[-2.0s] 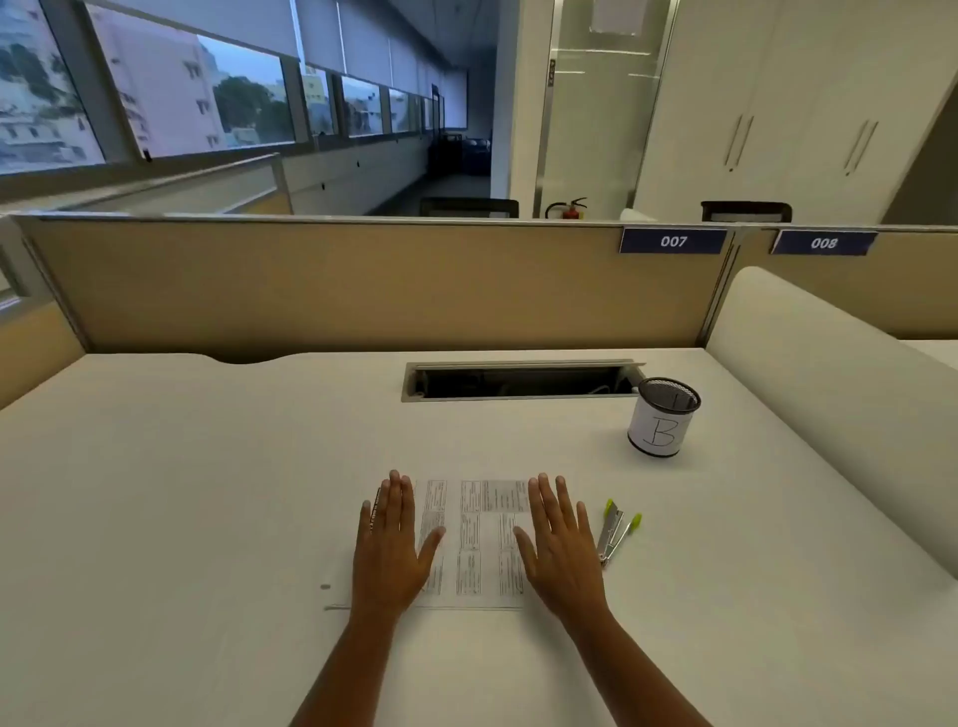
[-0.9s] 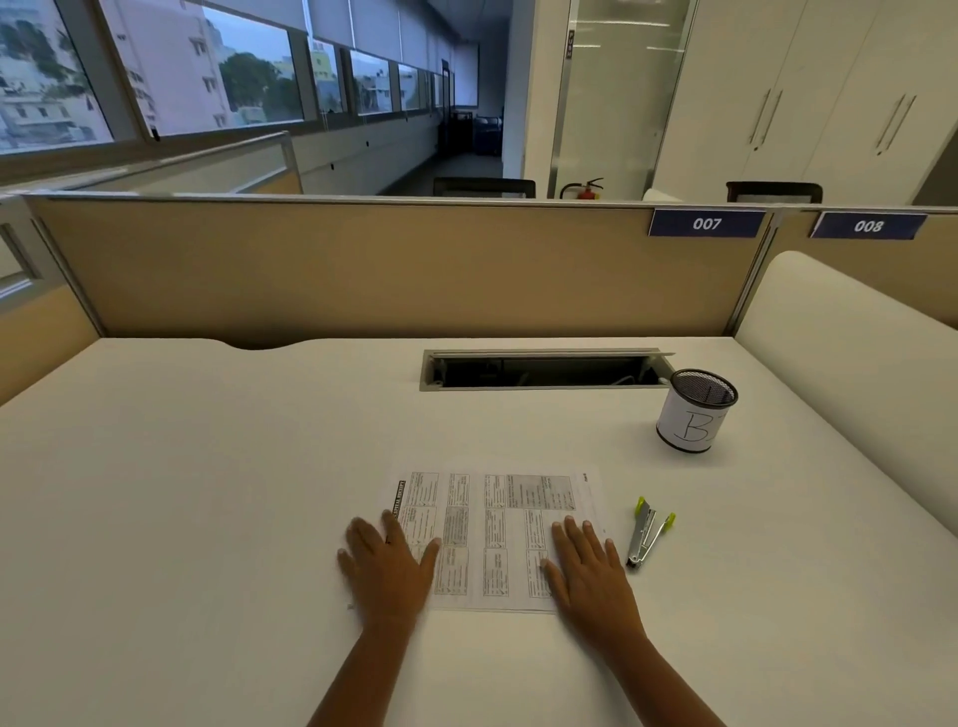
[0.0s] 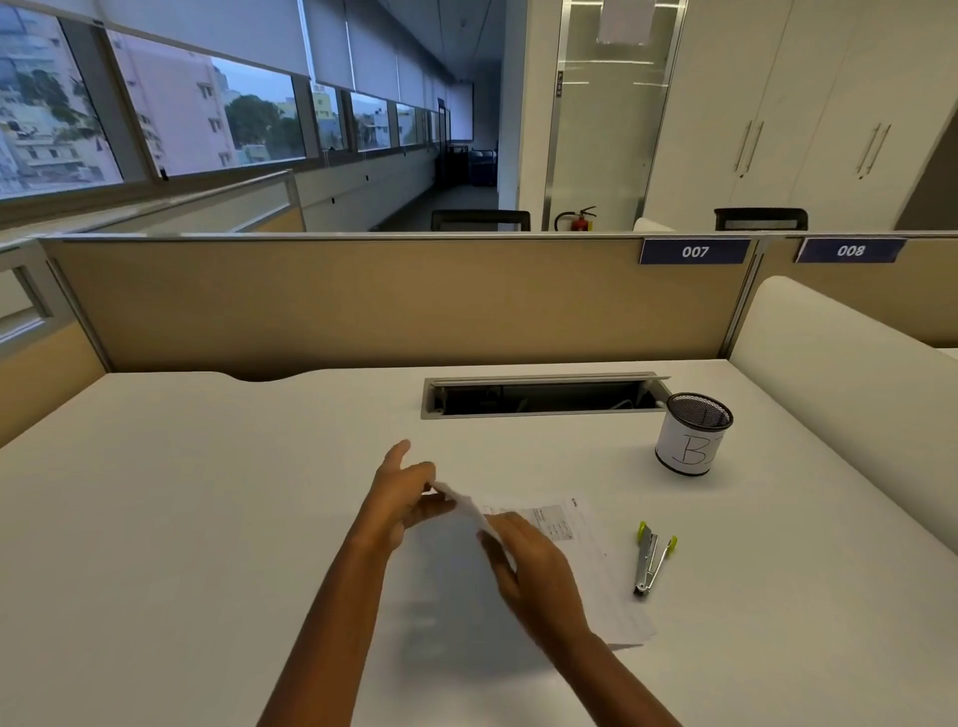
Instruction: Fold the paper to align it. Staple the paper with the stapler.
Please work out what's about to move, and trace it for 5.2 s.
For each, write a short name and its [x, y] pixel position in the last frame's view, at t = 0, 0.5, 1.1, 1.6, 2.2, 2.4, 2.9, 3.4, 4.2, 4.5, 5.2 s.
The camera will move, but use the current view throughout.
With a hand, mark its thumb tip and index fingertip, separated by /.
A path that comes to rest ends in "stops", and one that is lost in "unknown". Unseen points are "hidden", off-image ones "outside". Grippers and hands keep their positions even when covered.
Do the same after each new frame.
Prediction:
printed paper sheets: [486, 567] [499, 498] [518, 484] [514, 479] [528, 491] [519, 485] [522, 463] [520, 471] [536, 451] [541, 454] [539, 463]
metal stapler with green tips: [651, 561] [651, 561] [651, 561] [645, 565] [588, 532] [567, 524] [562, 508] [577, 560] [562, 517] stops
left hand: [437, 471]/[416, 445] [513, 427]/[502, 423] [477, 427]/[474, 436] [478, 454]/[485, 459] [500, 468]/[505, 477] [502, 472]/[510, 475] [500, 463]/[508, 465] [491, 469]/[501, 464] [507, 460]/[503, 453] stops
right hand: [471, 536]/[473, 521] [511, 426]/[504, 426] [657, 520]/[626, 478] [654, 573]/[636, 553] [583, 512]/[557, 520] [560, 498]/[522, 512] [547, 484]/[510, 490] [561, 521]/[546, 532] [532, 472]/[509, 494] [533, 464]/[511, 486] [530, 470]/[520, 488]

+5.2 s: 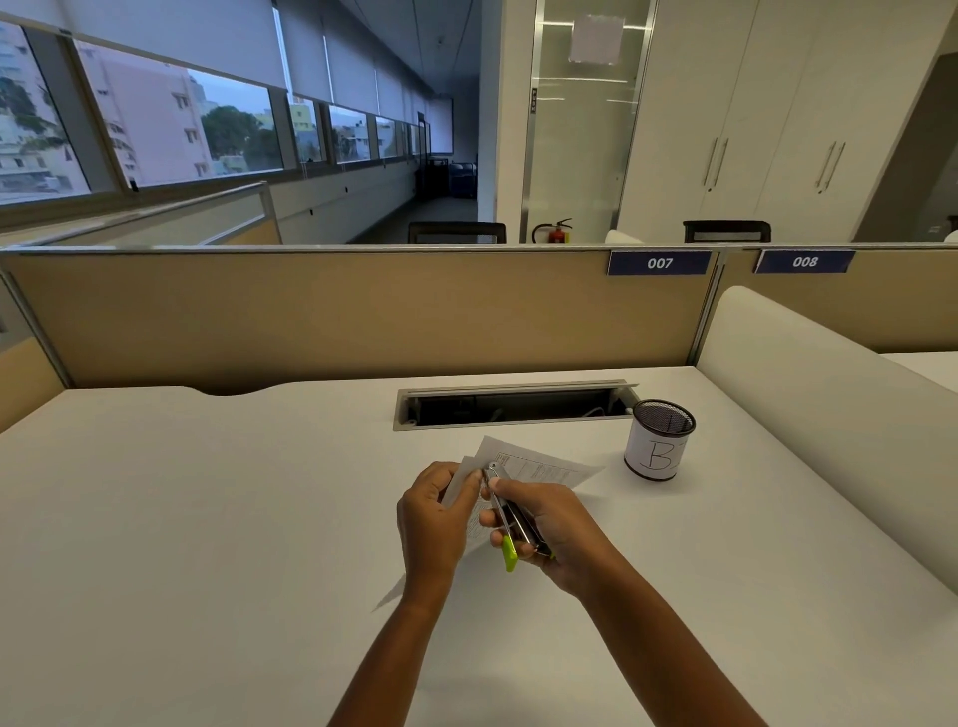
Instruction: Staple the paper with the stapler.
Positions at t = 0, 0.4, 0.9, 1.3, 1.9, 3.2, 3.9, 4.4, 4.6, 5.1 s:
printed paper sheets: [501, 472] [496, 475] [498, 484] [501, 460] [506, 460] [507, 463] [491, 491] [492, 510] [491, 518] [497, 519]
metal stapler with green tips: [510, 519] [510, 514] [559, 506] [512, 512] [517, 512] [512, 518] [514, 525] [528, 511] [525, 505] [511, 496]
left hand: [471, 471]/[464, 464] [472, 476]/[463, 465] [471, 470]/[468, 465] [466, 467]/[470, 464] [472, 469]/[469, 463] [467, 473]/[462, 469] [467, 483]/[460, 478] [459, 451]/[474, 454] [455, 452]/[469, 445] [463, 446]/[476, 445]
right hand: [490, 480]/[480, 498] [488, 482]/[480, 501] [543, 472]/[535, 491] [491, 473]/[476, 494] [491, 470]/[476, 495] [489, 473]/[473, 500] [480, 483]/[481, 516] [503, 474]/[497, 493] [497, 466]/[491, 492] [481, 456]/[477, 487]

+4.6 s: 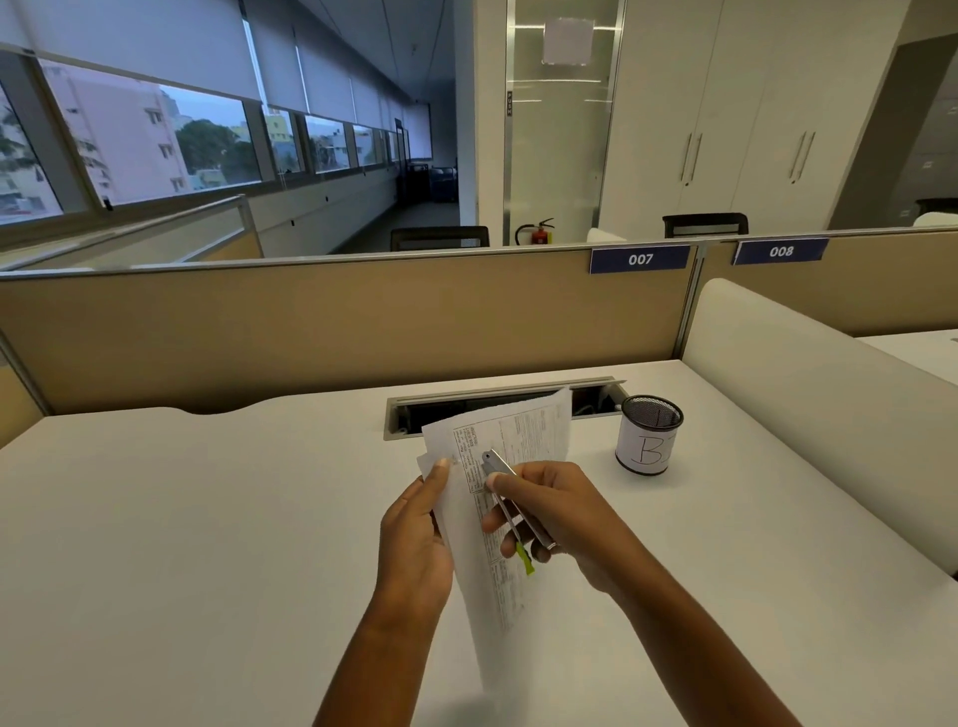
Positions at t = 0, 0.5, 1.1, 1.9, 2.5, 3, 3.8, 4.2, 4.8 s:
printed paper sheets: [482, 525] [488, 526] [453, 468] [488, 547] [466, 473] [488, 540] [470, 504] [466, 486] [485, 548]
metal stapler with green tips: [515, 510] [501, 502] [490, 505] [478, 516] [494, 496] [486, 508] [481, 516] [489, 511] [483, 520]
left hand: [443, 461]/[457, 452] [450, 455]/[463, 453] [450, 457]/[453, 456] [443, 474]/[450, 474] [446, 463]/[450, 460] stops
right hand: [486, 472]/[480, 499] [469, 464]/[466, 495] [462, 461]/[448, 488] [456, 469]/[440, 508] [482, 449]/[456, 466] [459, 459]/[449, 497] [463, 463]/[437, 495] [473, 463]/[445, 483] [467, 465]/[439, 498]

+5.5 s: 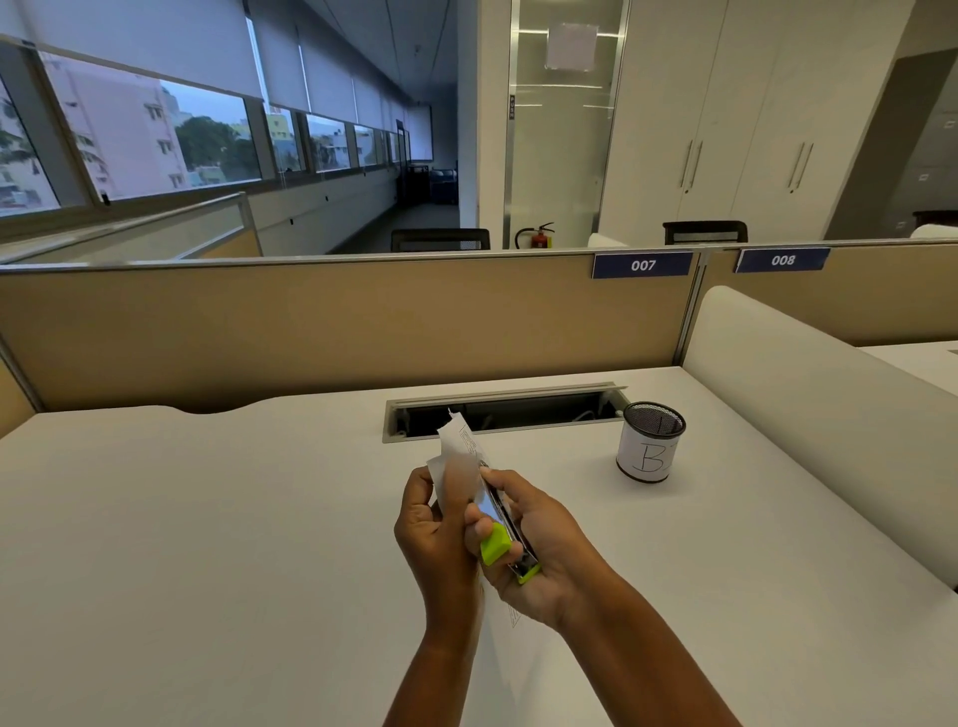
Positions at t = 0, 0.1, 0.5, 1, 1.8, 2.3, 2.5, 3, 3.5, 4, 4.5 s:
printed paper sheets: [464, 457] [465, 456] [469, 433] [514, 557] [488, 539] [497, 531] [492, 535] [502, 557] [499, 564] [504, 570] [504, 573]
metal stapler with green tips: [501, 529] [502, 527] [511, 530] [530, 489] [532, 485] [553, 474] [556, 465] [533, 490] [529, 468] [534, 461] [545, 494]
left hand: [467, 458]/[464, 465] [481, 483]/[461, 462] [473, 454]/[465, 443] [467, 444]/[478, 448] [480, 453]/[474, 450] [499, 467]/[495, 465] [480, 449]/[486, 453] [479, 449]/[483, 448] [478, 461]/[487, 464] [498, 463]/[502, 465] [495, 460]/[500, 464]
right hand: [476, 473]/[454, 502] [476, 472]/[451, 499] [483, 474]/[455, 496] [491, 445]/[499, 472] [493, 446]/[497, 470] [516, 440]/[527, 446] [524, 437]/[536, 437] [499, 460]/[514, 455] [497, 473]/[503, 448] [500, 466]/[506, 445] [508, 455]/[510, 476]

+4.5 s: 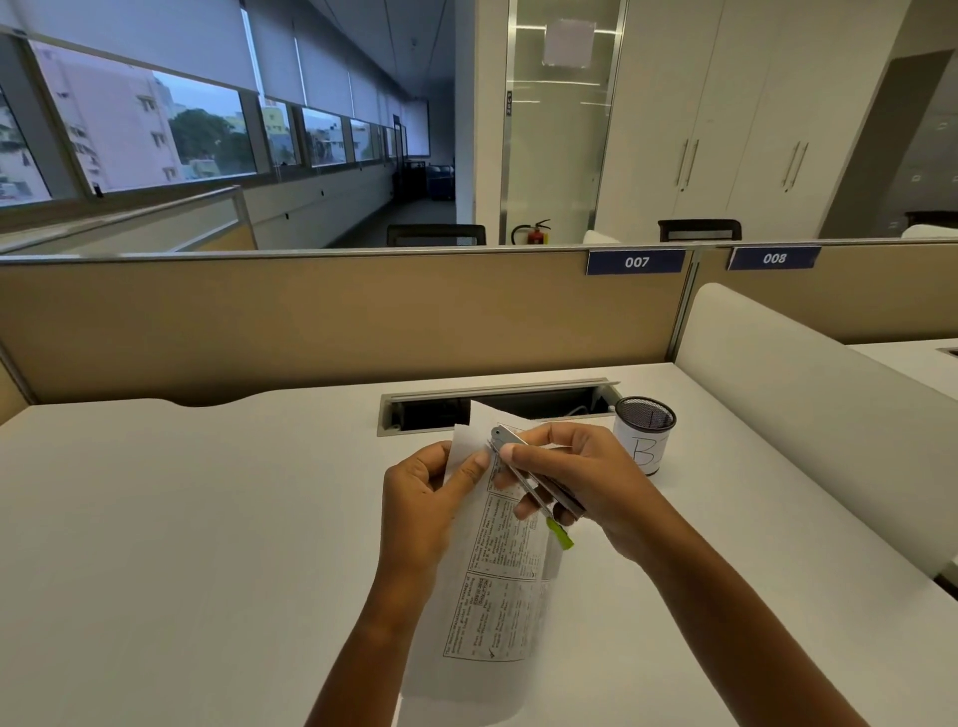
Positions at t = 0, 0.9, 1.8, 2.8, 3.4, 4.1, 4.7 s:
left hand: [486, 449]/[491, 452] [494, 459]/[497, 456] [483, 453]/[485, 455] [467, 437]/[483, 450] [468, 434]/[479, 447] [471, 429]/[479, 445] [451, 423]/[462, 441]
right hand: [499, 444]/[500, 464] [507, 457]/[514, 462] [504, 440]/[499, 456] [488, 458]/[492, 432] [490, 497]/[500, 462] [491, 493]/[497, 462] [532, 471]/[542, 452]

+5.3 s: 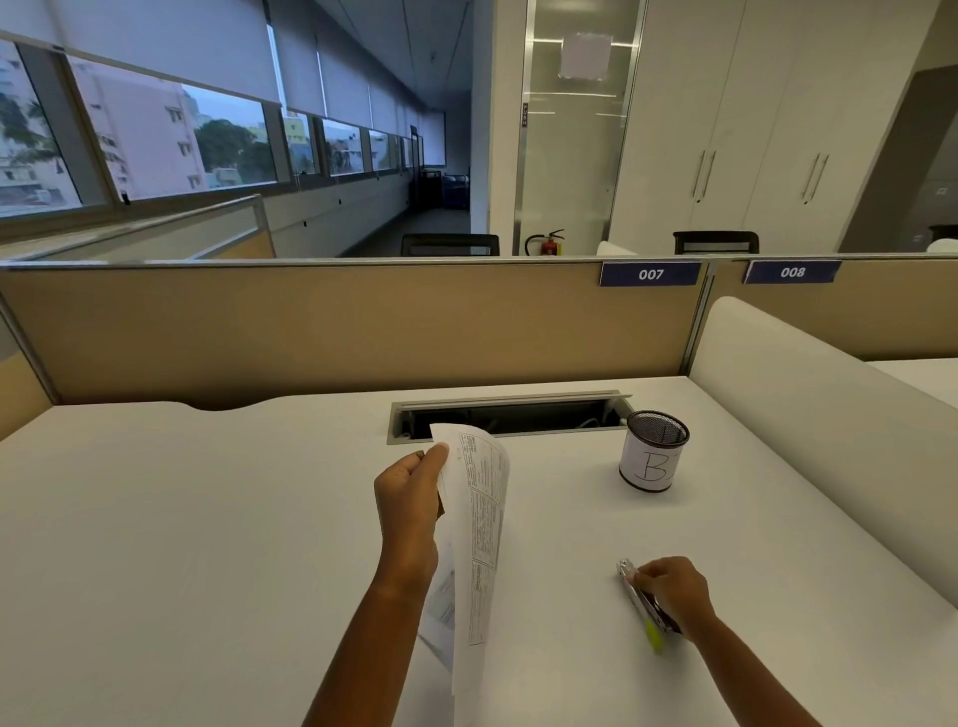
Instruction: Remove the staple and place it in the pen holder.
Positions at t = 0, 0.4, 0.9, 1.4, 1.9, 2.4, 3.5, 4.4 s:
printed paper sheets: [470, 555] [475, 544] [511, 513] [509, 520] [504, 533] [484, 549] [485, 550] [468, 537]
metal stapler with green tips: [648, 603] [661, 625] stops
left hand: [441, 442]/[452, 450] [447, 438]/[457, 450] [477, 381]/[483, 401] [475, 386]/[478, 397] [469, 395]/[482, 405] [490, 402]/[481, 395] [496, 407]/[474, 417] [404, 426]/[405, 436]
right hand: [627, 576]/[636, 595] [566, 516]/[579, 512] [521, 437]/[500, 415] [540, 376]/[528, 342] [489, 425]/[485, 399] [499, 403]/[508, 403] [489, 423]/[504, 410] [588, 444]/[580, 451]

